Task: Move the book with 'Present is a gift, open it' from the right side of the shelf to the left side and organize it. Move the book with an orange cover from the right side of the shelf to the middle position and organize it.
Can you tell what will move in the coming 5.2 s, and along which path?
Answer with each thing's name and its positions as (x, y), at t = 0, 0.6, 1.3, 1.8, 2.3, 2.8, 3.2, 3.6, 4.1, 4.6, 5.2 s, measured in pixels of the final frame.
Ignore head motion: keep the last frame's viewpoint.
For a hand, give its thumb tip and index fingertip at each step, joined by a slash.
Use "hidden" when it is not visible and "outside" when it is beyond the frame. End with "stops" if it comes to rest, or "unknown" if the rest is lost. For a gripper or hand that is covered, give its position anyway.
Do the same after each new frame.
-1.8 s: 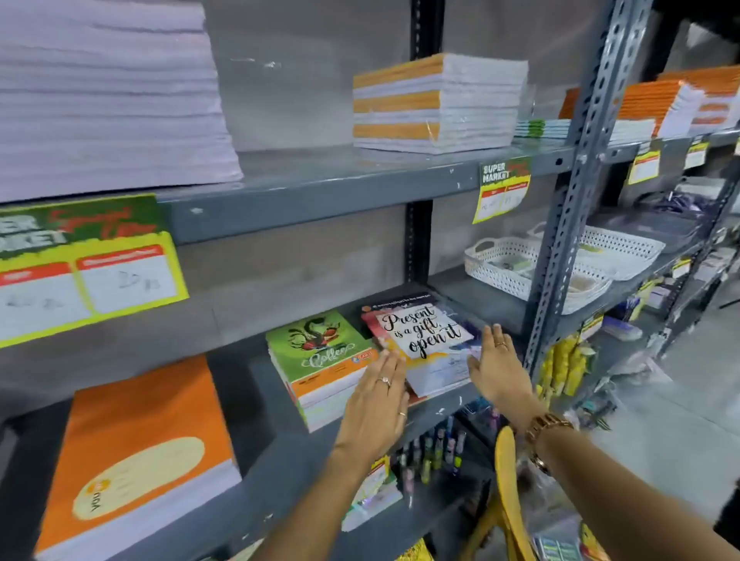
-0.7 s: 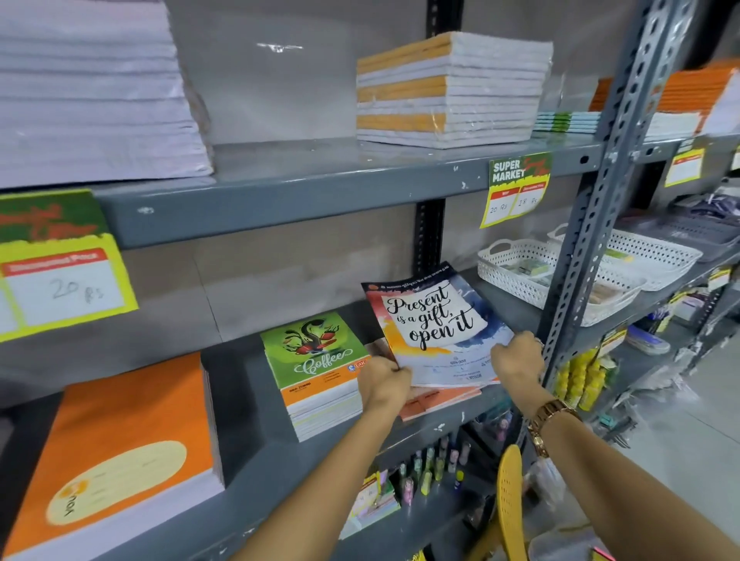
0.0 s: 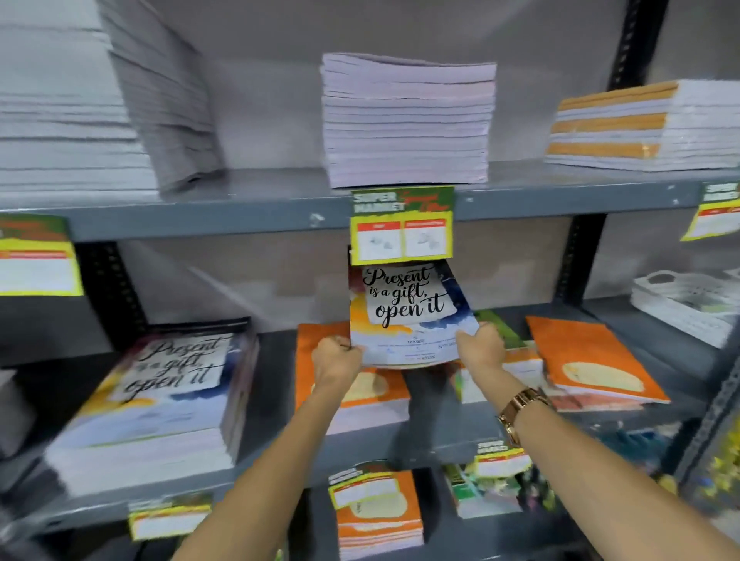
'Present is a gift, open it' book: (408, 308) (227, 340) (205, 365) (185, 364) stops
orange notebook: (592, 357) (592, 357) (592, 357) (592, 357) (592, 357) (592, 352) (598, 348) (583, 314) (457, 317) (354, 346) (345, 360)
left hand: (356, 350)/(354, 355) (108, 411)/(103, 407) (101, 403)/(101, 394) (281, 354)/(284, 346) (474, 338)/(474, 328) (571, 366)/(563, 369) (566, 360)/(564, 355) (542, 335)/(531, 325) (409, 338)/(411, 338) (306, 377)/(305, 369) (370, 371)/(370, 351)
right hand: (462, 334)/(473, 334) (247, 368)/(263, 367) (239, 377)/(240, 388) (391, 337)/(395, 334) (584, 354)/(595, 348) (637, 382)/(653, 397) (659, 376)/(653, 382) (646, 347)/(637, 345) (502, 345)/(498, 342) (391, 366)/(393, 367) (467, 354)/(466, 339)

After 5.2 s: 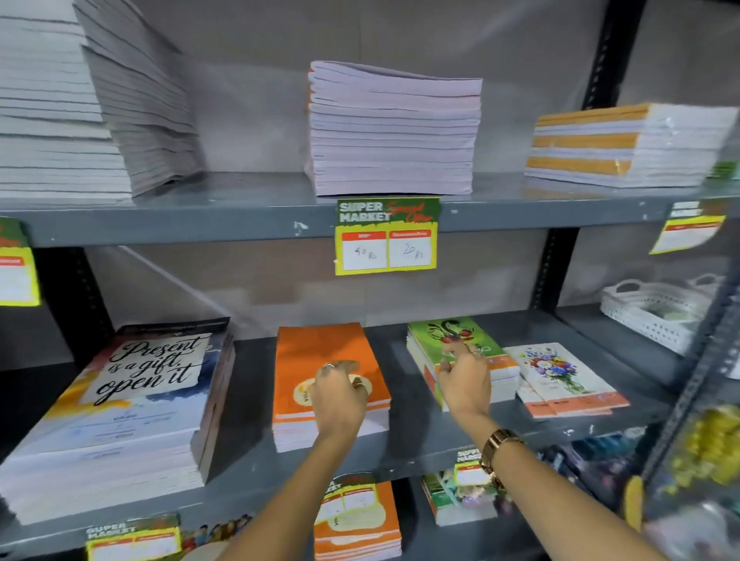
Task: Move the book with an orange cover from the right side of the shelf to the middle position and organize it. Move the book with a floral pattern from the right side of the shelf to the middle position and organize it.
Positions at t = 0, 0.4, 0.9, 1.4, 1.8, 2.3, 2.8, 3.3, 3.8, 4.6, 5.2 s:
floral notebook: (561, 375) (561, 375) (563, 369) (567, 364) (586, 320) (487, 336) (480, 331) stops
floral notebook: (549, 409) (549, 409) (549, 409) (549, 409) (549, 409) (549, 409) (549, 409) (557, 375) (556, 372) (500, 321) (473, 334)
left hand: (353, 381)/(353, 360) (460, 396)/(452, 369) (521, 420)/(514, 395) (528, 435)/(519, 405) (509, 445)/(502, 410) (465, 451)/(465, 414) (477, 449)/(470, 409) (512, 437)/(505, 405) (516, 438)/(508, 405) (461, 452)/(467, 416) (448, 422)/(443, 395)
right hand: (449, 362)/(448, 347) (549, 380)/(553, 369) (596, 397)/(614, 396) (588, 387)/(615, 393) (623, 337)/(624, 335) (520, 331)/(518, 341) (526, 341)/(532, 348) (562, 402)/(599, 402) (574, 399)/(591, 400) (541, 328)/(543, 330) (506, 340)/(508, 344)

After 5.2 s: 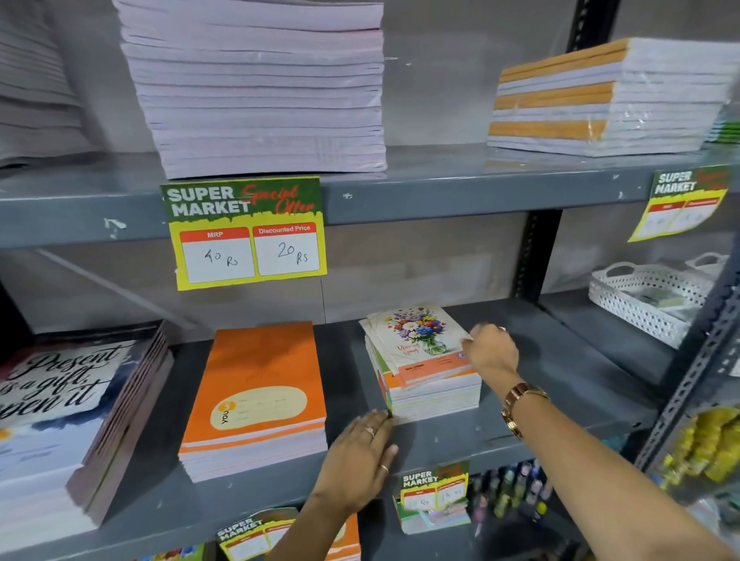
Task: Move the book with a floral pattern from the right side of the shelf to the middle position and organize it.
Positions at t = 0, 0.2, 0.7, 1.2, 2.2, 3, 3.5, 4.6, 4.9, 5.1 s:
left hand: (393, 441)/(392, 407) (394, 409)/(385, 378) (417, 377)/(391, 350) (408, 380)/(398, 356) (400, 390)/(394, 353) (414, 386)/(386, 344) (409, 381)/(389, 350) (408, 385)/(390, 349) (410, 383)/(389, 346) (378, 362)/(358, 328)
right hand: (469, 340)/(472, 345) (472, 327)/(472, 341) (465, 330)/(460, 348) (467, 337)/(461, 354) (471, 350)/(453, 350) (470, 352)/(456, 344) (466, 347)/(456, 336) (466, 346)/(458, 338) (467, 348)/(459, 337) (453, 332)/(456, 309)

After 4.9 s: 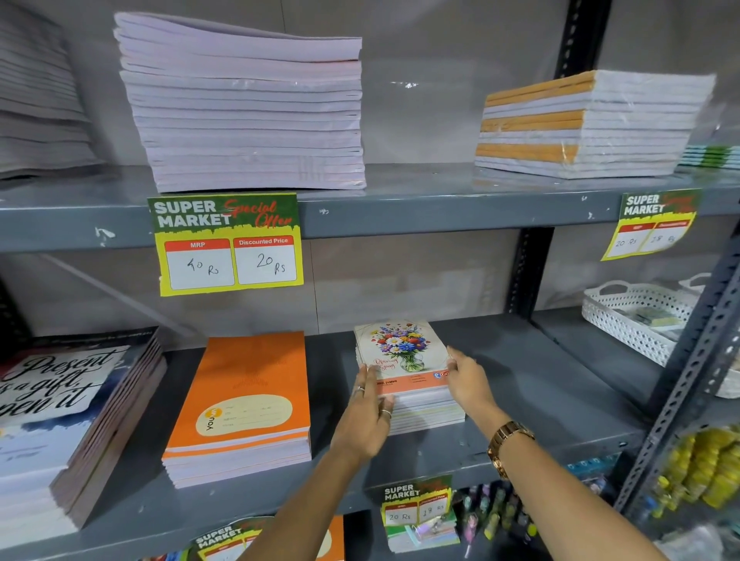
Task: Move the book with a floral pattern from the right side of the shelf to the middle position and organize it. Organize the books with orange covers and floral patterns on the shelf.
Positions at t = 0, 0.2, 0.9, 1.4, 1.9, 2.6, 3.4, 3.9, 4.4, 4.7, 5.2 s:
left hand: (394, 394)/(375, 357) (363, 373)/(345, 339) (226, 433)/(221, 394) (220, 445)/(218, 404) (221, 445)/(217, 404) (75, 493)/(74, 404) outside outside outside outside outside
right hand: (453, 361)/(446, 350) (439, 345)/(443, 323) (274, 411)/(277, 375) (264, 435)/(276, 396) (268, 439)/(277, 398) (146, 462)/(160, 404) outside/(18, 429) outside/(9, 438) outside/(12, 444) outside/(7, 444) outside/(6, 445)

